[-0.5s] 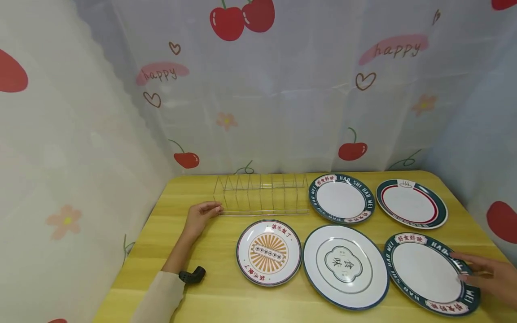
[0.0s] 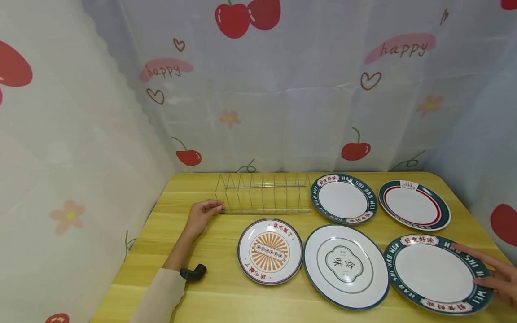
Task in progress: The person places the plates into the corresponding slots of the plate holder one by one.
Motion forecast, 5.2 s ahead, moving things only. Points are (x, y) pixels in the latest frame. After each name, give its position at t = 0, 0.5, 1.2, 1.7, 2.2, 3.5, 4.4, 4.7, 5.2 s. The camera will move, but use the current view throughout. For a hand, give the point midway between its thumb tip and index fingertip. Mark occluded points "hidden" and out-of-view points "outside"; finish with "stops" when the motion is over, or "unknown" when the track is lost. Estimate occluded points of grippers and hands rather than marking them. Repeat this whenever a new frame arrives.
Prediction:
teal-rimmed plate with lettering: (438, 274) (416, 252) (383, 219) (335, 210) (299, 203) (244, 176) (235, 188) stops

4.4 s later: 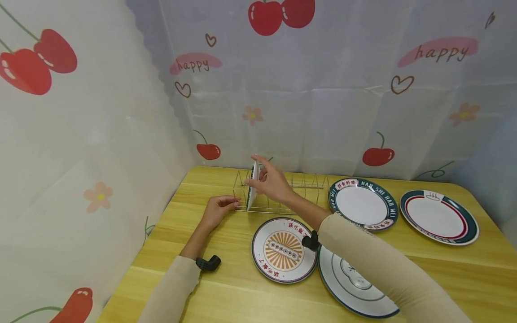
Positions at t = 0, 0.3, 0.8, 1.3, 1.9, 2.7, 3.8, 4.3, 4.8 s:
teal-rimmed plate with red ring: (439, 217) (439, 217) (439, 217) (439, 217) (439, 217) (439, 217) (439, 217) (444, 215) (449, 208)
right hand: (250, 169) (252, 170) (264, 178) (290, 186) (328, 194) (422, 168) (480, 221) (479, 229) (470, 213)

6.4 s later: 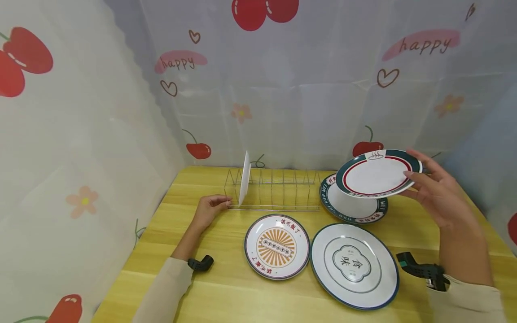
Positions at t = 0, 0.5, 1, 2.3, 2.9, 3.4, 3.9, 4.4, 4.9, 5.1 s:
teal-rimmed plate with red ring: (379, 174) (333, 172) (288, 171) (255, 181) stops
right hand: (408, 161) (357, 158) (303, 154) (255, 162) (261, 163) (293, 172) (337, 194) (375, 226) (383, 253) (383, 261)

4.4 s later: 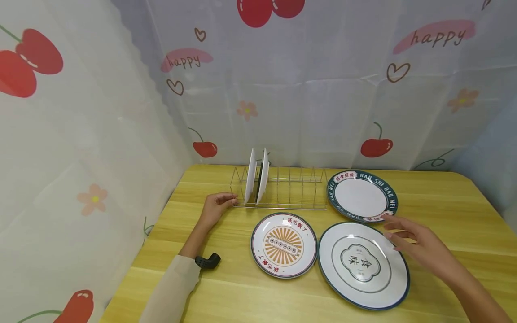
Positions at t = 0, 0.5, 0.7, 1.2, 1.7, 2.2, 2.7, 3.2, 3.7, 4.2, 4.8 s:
large white plate with flower-shaped emblem: (362, 265) (362, 265) (362, 266) (361, 267) (356, 262) (346, 250) (341, 234) (338, 217) (312, 182) (288, 172) (277, 166)
right hand: (384, 225) (393, 252) (393, 261) (389, 257) (382, 239) (369, 221) (355, 205) (355, 186) (333, 154) (301, 147) (280, 138)

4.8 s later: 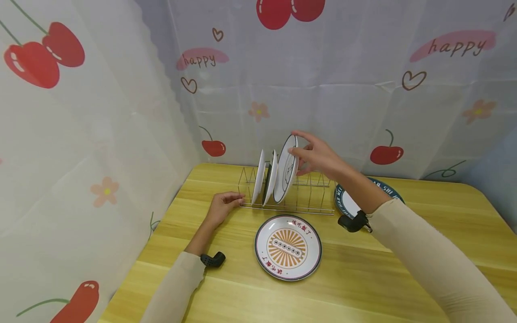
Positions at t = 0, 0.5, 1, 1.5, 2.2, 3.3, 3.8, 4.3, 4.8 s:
teal-rimmed plate with lettering: (360, 203) (360, 203) (360, 203) (360, 203) (360, 203) (360, 203) (381, 198) (389, 194) (398, 189)
right hand: (292, 141) (283, 147) (287, 150) (317, 174) (375, 171) (409, 196) (398, 200) (398, 190) (401, 176)

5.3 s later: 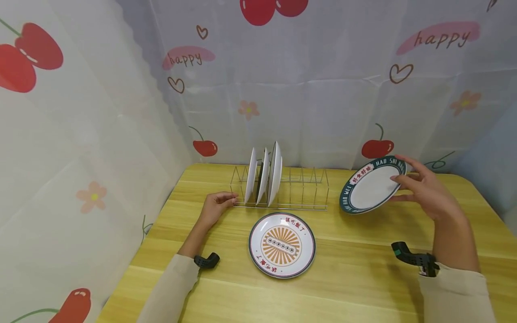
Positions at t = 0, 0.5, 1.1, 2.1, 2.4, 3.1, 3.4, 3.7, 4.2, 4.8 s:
teal-rimmed plate with lettering: (373, 185) (376, 172) (354, 163) (298, 169) (292, 168) (286, 174) stops
right hand: (395, 164) (405, 156) (384, 150) (310, 152) (297, 151) (285, 158) (289, 158) (299, 171) (304, 212) (301, 226)

